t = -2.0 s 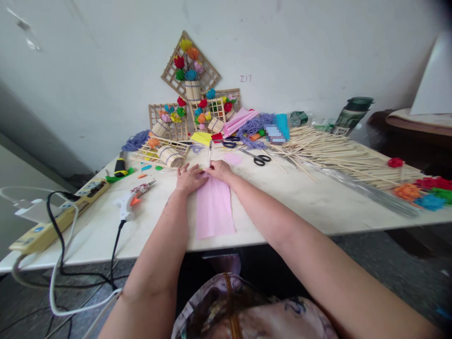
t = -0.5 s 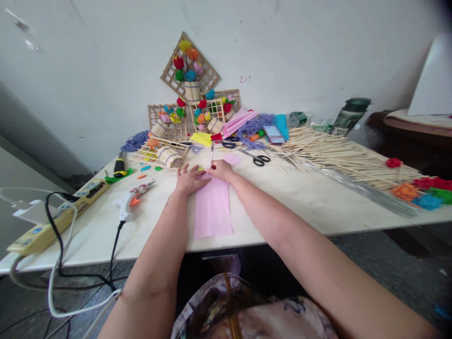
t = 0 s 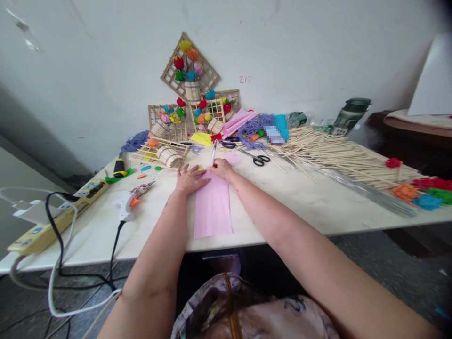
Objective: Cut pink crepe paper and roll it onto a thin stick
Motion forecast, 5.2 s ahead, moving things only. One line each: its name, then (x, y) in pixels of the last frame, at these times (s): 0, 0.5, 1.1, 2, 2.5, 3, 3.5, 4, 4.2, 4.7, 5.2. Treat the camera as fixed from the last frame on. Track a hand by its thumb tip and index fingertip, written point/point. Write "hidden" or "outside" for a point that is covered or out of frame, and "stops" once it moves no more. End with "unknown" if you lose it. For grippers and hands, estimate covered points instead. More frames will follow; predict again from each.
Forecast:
white pen: (213, 154) (214, 154) (216, 154) (218, 154) (216, 155) (216, 155) (212, 160) (212, 160) stops
left hand: (210, 179)/(206, 171) (209, 179)/(206, 172) (202, 175)/(200, 166) (201, 170)/(200, 171) (197, 170)/(199, 169) (197, 174)/(201, 173) (203, 176)/(197, 172) (202, 175)/(201, 174) (201, 173)/(203, 174) (199, 174)/(202, 175) (198, 176)/(200, 175)
right hand: (208, 168)/(210, 169) (208, 168)/(211, 169) (208, 166)/(210, 168) (208, 162)/(210, 164) (207, 164)/(210, 166) (207, 164)/(209, 166) (205, 167)/(205, 167) (203, 168)/(204, 168) stops

